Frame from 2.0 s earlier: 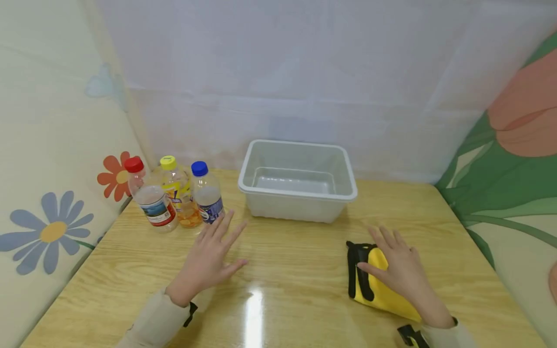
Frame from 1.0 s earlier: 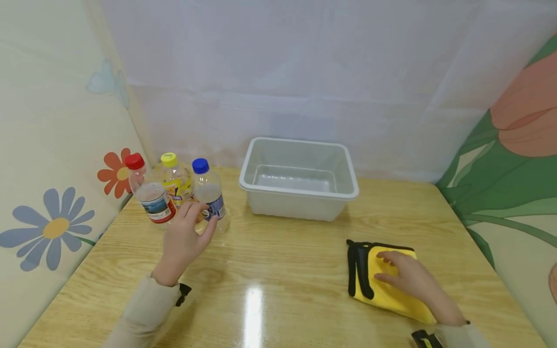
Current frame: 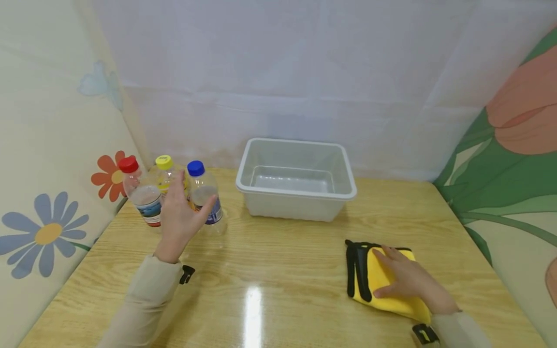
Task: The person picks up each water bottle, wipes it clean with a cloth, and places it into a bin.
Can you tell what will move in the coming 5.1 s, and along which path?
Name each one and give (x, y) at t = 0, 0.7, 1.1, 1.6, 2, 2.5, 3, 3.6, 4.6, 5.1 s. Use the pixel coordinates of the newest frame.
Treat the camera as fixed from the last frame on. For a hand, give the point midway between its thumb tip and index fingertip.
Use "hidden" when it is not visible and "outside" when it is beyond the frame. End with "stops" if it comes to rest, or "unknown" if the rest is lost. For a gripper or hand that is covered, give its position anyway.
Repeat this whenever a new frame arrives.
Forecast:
clear bottle with blue cap: (205, 199) (207, 200) (211, 202) (225, 209) (237, 214) (256, 218) (272, 221) (289, 227) stops
yellow cloth with black trim: (382, 277) (382, 277) (382, 277) (382, 277) (382, 279) (382, 282) (381, 286) (378, 285) (364, 268) (354, 247)
left hand: (202, 184) (205, 184) (210, 190) (224, 199) (239, 205) (261, 207) (279, 210) (296, 216) (297, 216) (293, 213)
right hand: (381, 275) (378, 273) (378, 273) (379, 274) (378, 274) (377, 278) (376, 281) (377, 277) (368, 257) (363, 239)

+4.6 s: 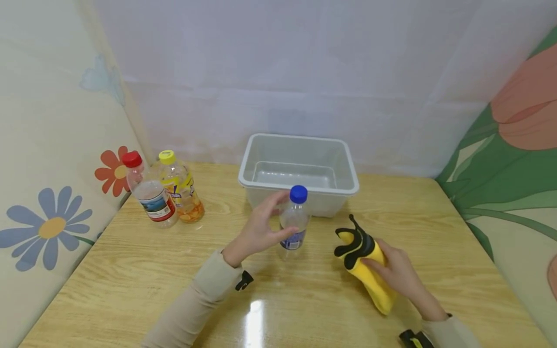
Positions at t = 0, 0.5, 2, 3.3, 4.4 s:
yellow cloth with black trim: (366, 264) (356, 243) (327, 234) (321, 240) (320, 256)
right hand: (370, 252) (366, 234) (336, 218) (323, 223) (318, 233)

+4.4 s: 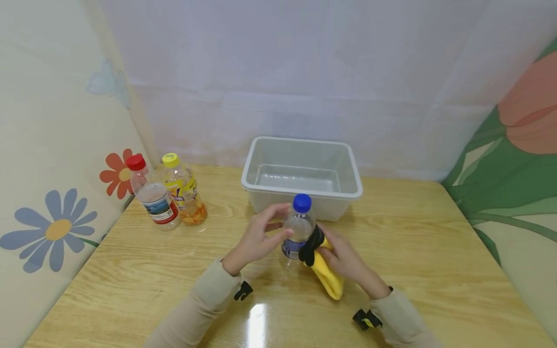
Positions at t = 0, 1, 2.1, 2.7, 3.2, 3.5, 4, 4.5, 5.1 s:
yellow cloth with black trim: (322, 260) (325, 265) (333, 245) (332, 242) (331, 245) (332, 244) (329, 243) (325, 244) (324, 254)
right hand: (320, 236) (321, 243) (342, 230) (338, 226) (337, 229) (336, 227) (332, 226) (329, 226) (325, 232)

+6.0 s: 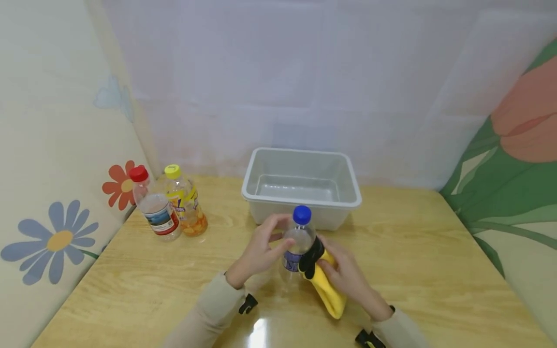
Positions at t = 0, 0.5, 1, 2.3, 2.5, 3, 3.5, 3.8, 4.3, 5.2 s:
yellow cloth with black trim: (324, 275) (323, 279) (324, 281) (336, 263) (336, 262) (335, 255) (333, 252) (331, 252) (330, 251) (327, 255)
right hand: (322, 250) (321, 254) (321, 257) (342, 248) (343, 246) (343, 241) (339, 236) (336, 235) (333, 234) (331, 238)

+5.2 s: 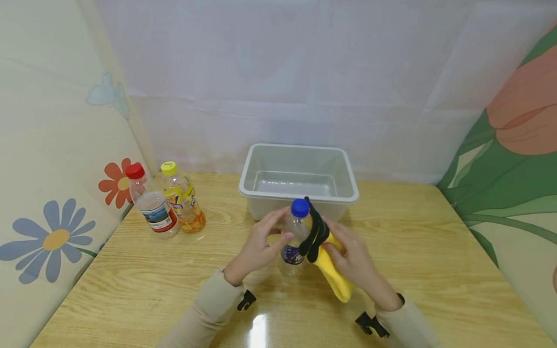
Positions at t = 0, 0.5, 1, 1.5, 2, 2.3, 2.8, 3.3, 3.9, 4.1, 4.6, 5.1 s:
yellow cloth with black trim: (325, 250) (324, 257) (323, 268) (321, 268) (321, 273) (322, 274) (322, 274) (327, 269) (333, 253) (334, 249) (334, 244) (330, 245)
right hand: (328, 233) (326, 236) (323, 244) (321, 245) (321, 249) (320, 251) (318, 252) (326, 248) (339, 237) (341, 235) (342, 228) (334, 228)

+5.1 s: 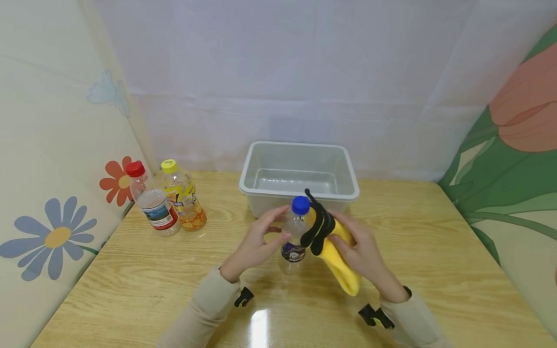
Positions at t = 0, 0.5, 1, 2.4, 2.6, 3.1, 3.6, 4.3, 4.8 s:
yellow cloth with black trim: (331, 243) (328, 244) (326, 245) (321, 263) (321, 264) (321, 268) (320, 269) (322, 268) (325, 263)
right hand: (335, 226) (332, 228) (329, 229) (323, 240) (322, 241) (320, 245) (320, 248) (322, 249) (327, 245)

